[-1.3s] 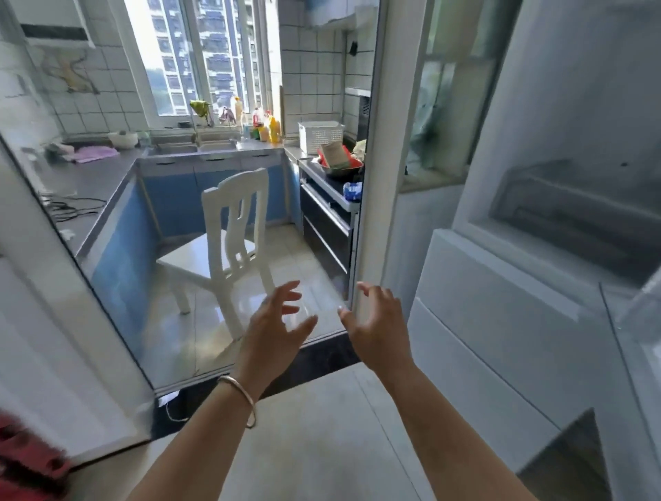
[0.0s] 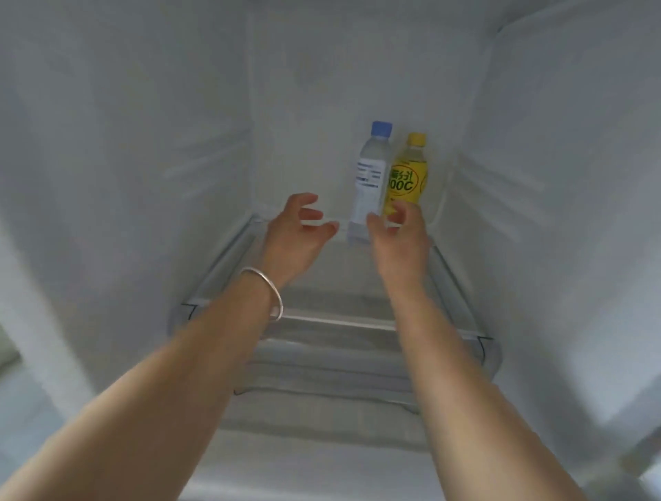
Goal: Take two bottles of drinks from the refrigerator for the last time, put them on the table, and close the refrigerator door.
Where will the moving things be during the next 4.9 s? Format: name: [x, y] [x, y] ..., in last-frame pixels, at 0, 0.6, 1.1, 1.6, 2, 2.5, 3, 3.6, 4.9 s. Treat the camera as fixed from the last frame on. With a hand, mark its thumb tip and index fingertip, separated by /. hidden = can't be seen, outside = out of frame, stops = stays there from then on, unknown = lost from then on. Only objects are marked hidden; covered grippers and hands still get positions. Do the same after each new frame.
clear water bottle with blue cap: [371, 182] [372, 177] [357, 176] [315, 222] outside hidden hidden hidden outside
yellow-label drink bottle with yellow cap: [407, 184] [406, 184] [411, 184] [425, 241] hidden hidden hidden hidden outside
left hand: [336, 218]/[318, 194] [379, 208]/[366, 186] [374, 191]/[361, 181] [357, 240]/[333, 218] unknown
right hand: [372, 212]/[390, 201] [389, 198]/[414, 181] [389, 197]/[411, 187] [374, 223]/[422, 232] unknown

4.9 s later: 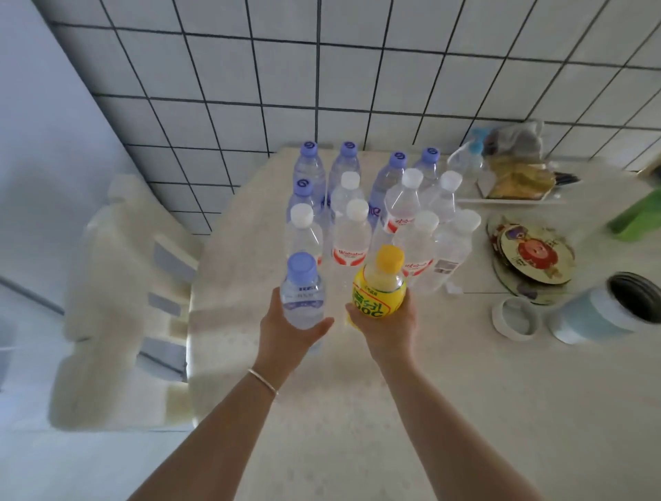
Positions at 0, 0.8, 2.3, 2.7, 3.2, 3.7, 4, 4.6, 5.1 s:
yellow-label drink bottle with yellow cap: [379, 287] [367, 298] hidden hidden hidden hidden hidden hidden hidden
white refrigerator door: [46, 165] [46, 165] [46, 165] hidden hidden outside outside outside outside

